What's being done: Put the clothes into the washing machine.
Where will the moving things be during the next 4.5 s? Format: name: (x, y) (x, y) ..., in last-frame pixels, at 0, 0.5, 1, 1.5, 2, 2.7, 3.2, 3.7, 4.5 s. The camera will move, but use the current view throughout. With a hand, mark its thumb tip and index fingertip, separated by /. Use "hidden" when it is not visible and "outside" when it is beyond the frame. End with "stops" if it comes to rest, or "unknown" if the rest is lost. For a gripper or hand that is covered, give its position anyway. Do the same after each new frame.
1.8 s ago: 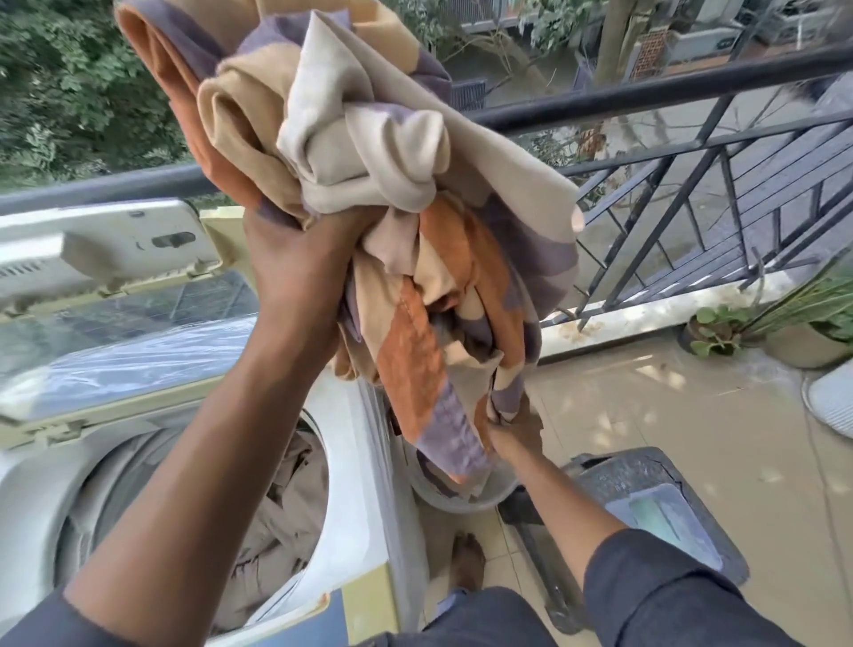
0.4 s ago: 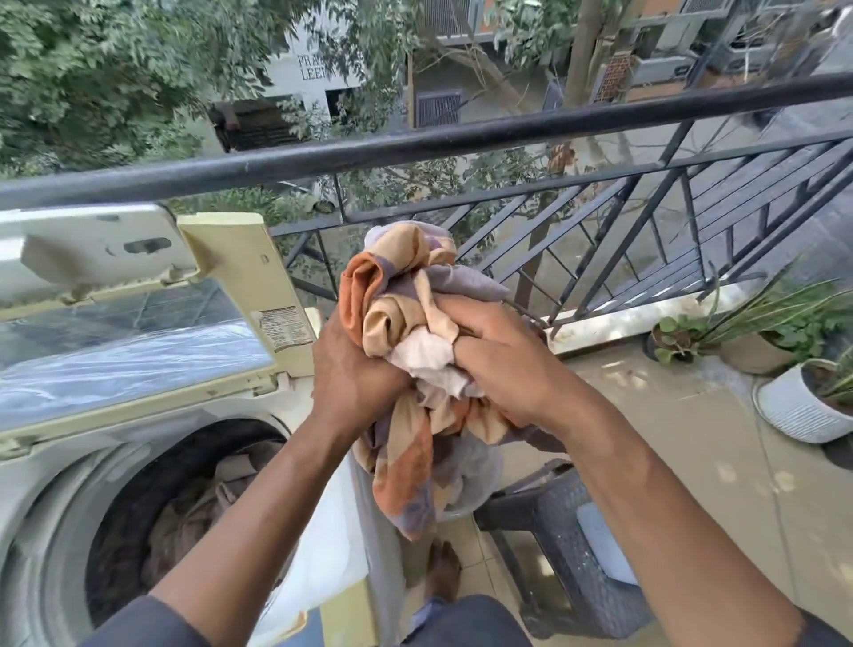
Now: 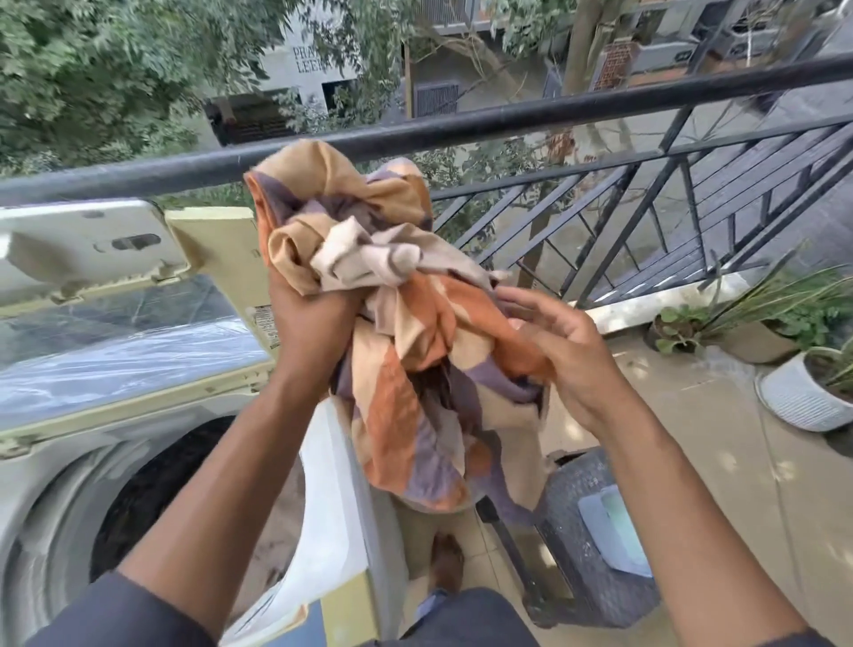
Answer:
orange, purple and beige patterned sheet: (400, 313) (382, 290) (364, 275) (437, 380) (415, 371) (404, 334) (413, 356) (422, 376) (435, 336)
left hand: (380, 268)/(347, 240) (354, 219)/(301, 182) (359, 234)/(335, 189) (419, 359)/(395, 324) (453, 376)/(415, 278) (378, 277)/(353, 243) unknown
right hand: (506, 332)/(499, 292) (489, 447)/(485, 410) (483, 433)/(482, 434) (516, 321)/(490, 319) (415, 339)/(420, 281) (507, 413)/(521, 386) unknown

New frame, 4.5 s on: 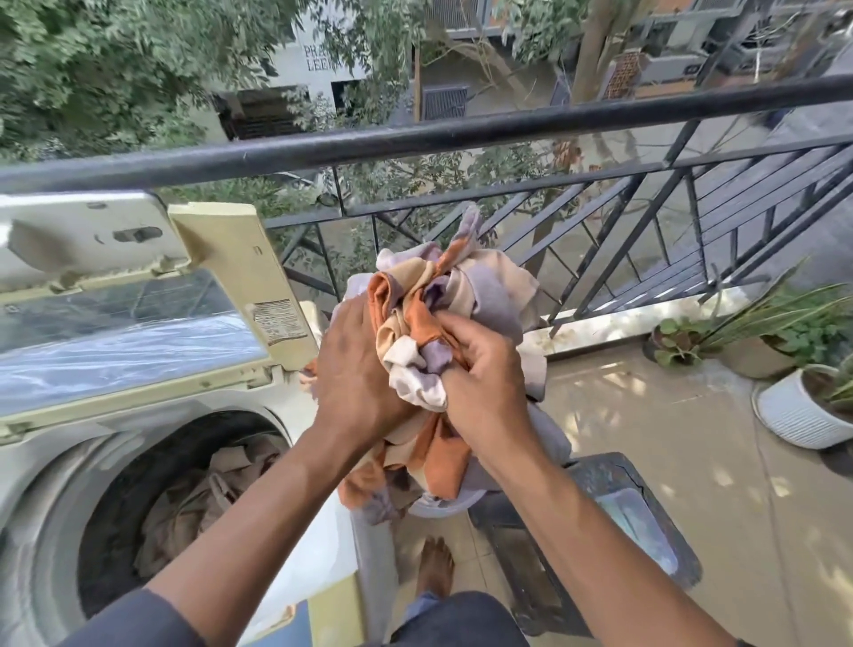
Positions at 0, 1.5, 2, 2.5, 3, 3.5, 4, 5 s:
orange, purple and beige patterned sheet: (433, 340) hidden (143, 520) outside (155, 536) (198, 510) (227, 535) (187, 527)

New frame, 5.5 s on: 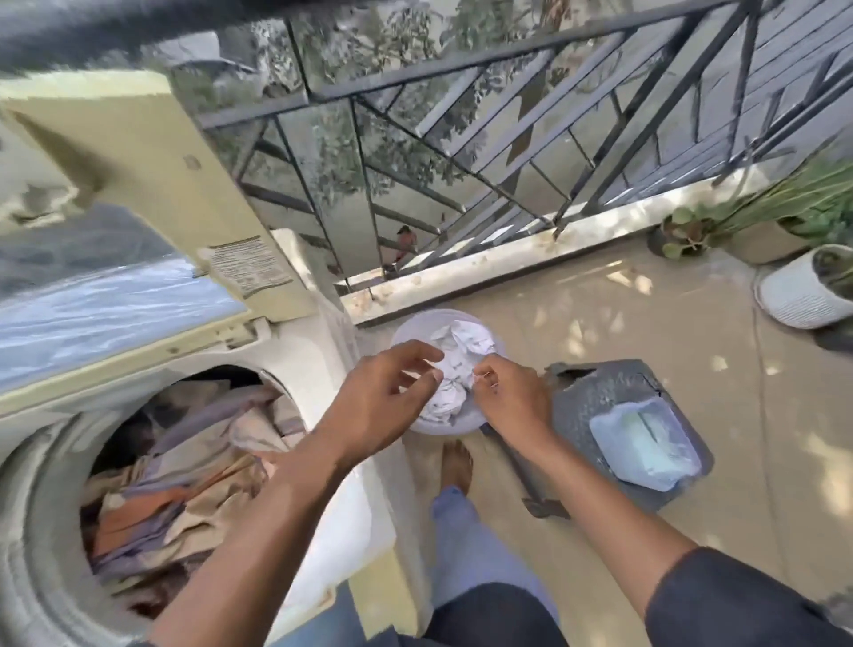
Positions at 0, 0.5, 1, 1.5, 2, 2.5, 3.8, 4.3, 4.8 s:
white garment: (469, 340) (469, 340) (473, 339) (472, 345) (486, 323) (513, 328) (287, 337) (114, 509) (234, 509)
left hand: (436, 372)/(445, 362) (452, 369)/(443, 374) (448, 373)/(438, 376) (457, 371)/(453, 375) (464, 349)/(453, 319) (487, 303)/(492, 283) outside outside (218, 556)/(229, 519)
right hand: (480, 384)/(474, 376) (493, 357)/(494, 343) (497, 359)/(496, 353) (502, 352)/(493, 346) (513, 315)/(513, 312) (579, 204)/(569, 193) (369, 391)/(366, 336) (31, 493)/(68, 444) (265, 527)/(235, 488)

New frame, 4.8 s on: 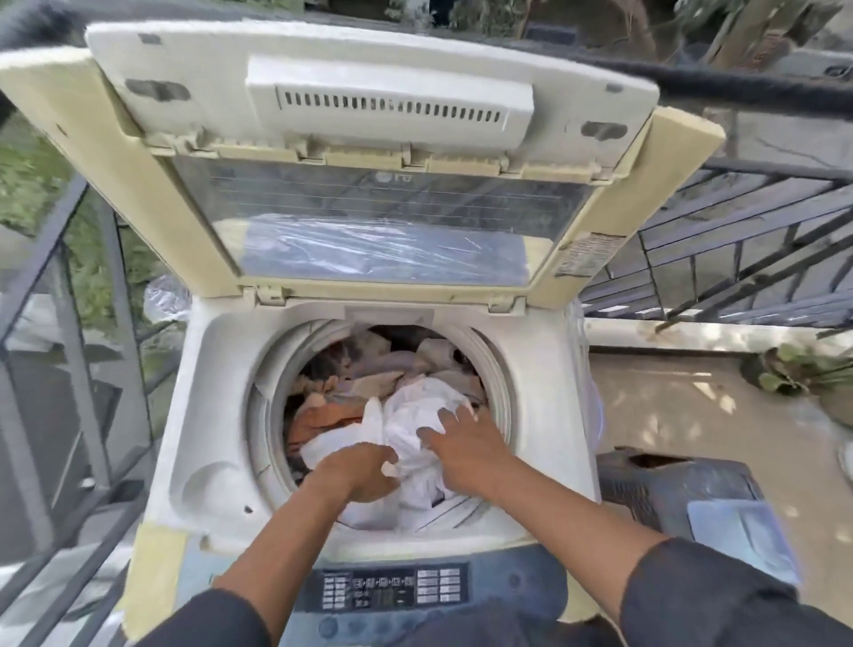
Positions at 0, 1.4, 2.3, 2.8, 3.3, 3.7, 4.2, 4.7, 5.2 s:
white garment: (528, 419) (528, 419) (528, 419) (526, 408) (582, 377) (632, 375) (669, 369) (644, 356) (609, 366)
left hand: (397, 477)/(396, 453) (572, 417)/(583, 413) (571, 413)/(569, 420) (540, 419)/(538, 420) (587, 396)/(572, 384) (588, 387)/(592, 384) (767, 301)/(747, 319) (666, 244)/(692, 249) (579, 377)/(556, 362)
right hand: (449, 468)/(424, 426) (627, 432)/(619, 422) (559, 414)/(557, 419) (532, 420)/(527, 411) (611, 382)/(601, 365) (715, 370)/(705, 349) (682, 425)/(682, 392) (712, 390)/(703, 390) (769, 345)/(698, 332)

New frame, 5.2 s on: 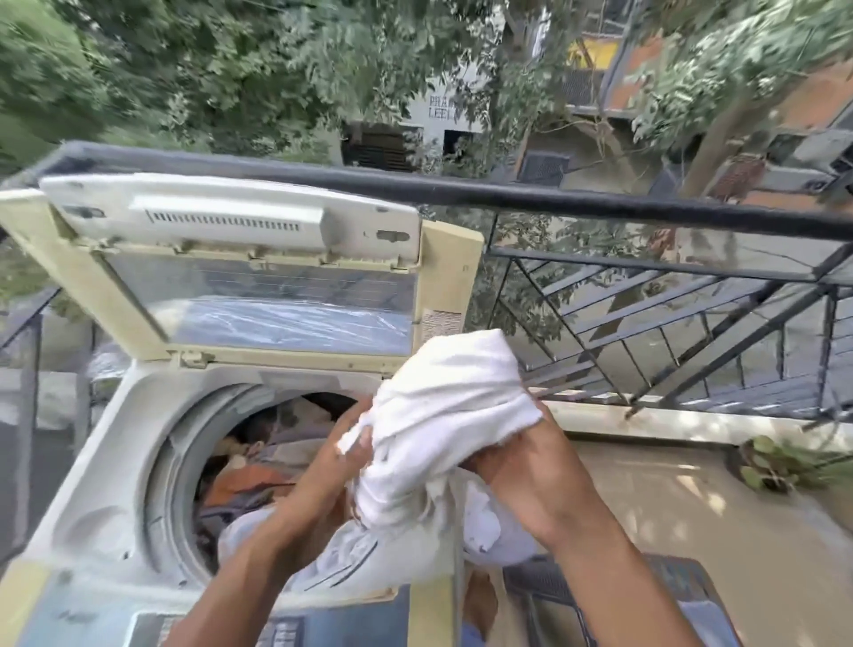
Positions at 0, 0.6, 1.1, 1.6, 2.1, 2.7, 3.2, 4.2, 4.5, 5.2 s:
white garment: (327, 554) (327, 554) (327, 554) (312, 555) (334, 549) (305, 551) (317, 531) stops
white garment: (440, 420) (290, 510) (333, 424) (346, 437) stops
white garment: hidden hidden hidden hidden hidden hidden (474, 524) (474, 524) (466, 506) (475, 492)
left hand: (386, 423)/(383, 413) (268, 487)/(275, 494) (303, 446)/(313, 454) (308, 484)/(318, 466) (290, 531)/(290, 509) (310, 498)/(316, 491) (420, 454)/(433, 454) (503, 494)/(498, 496) (486, 501)/(483, 502) (488, 491)/(482, 495)
right hand: (483, 388)/(447, 380) (276, 504)/(316, 458) (336, 458)/(331, 406) (345, 502)/(337, 467) (363, 478)/(367, 446) (331, 479)/(338, 471) (456, 474)/(450, 465) (520, 509)/(514, 506) (487, 523)/(488, 514) (494, 513)/(491, 516)

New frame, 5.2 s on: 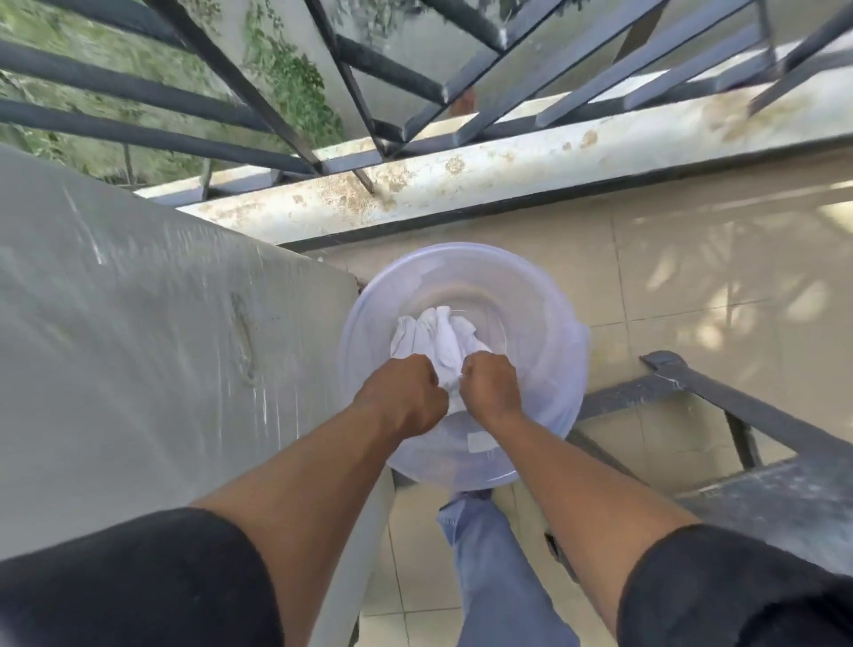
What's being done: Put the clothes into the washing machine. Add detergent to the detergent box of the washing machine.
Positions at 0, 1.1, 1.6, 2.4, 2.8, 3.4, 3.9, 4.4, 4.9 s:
white garment: (440, 344) hidden hidden hidden hidden hidden outside outside outside

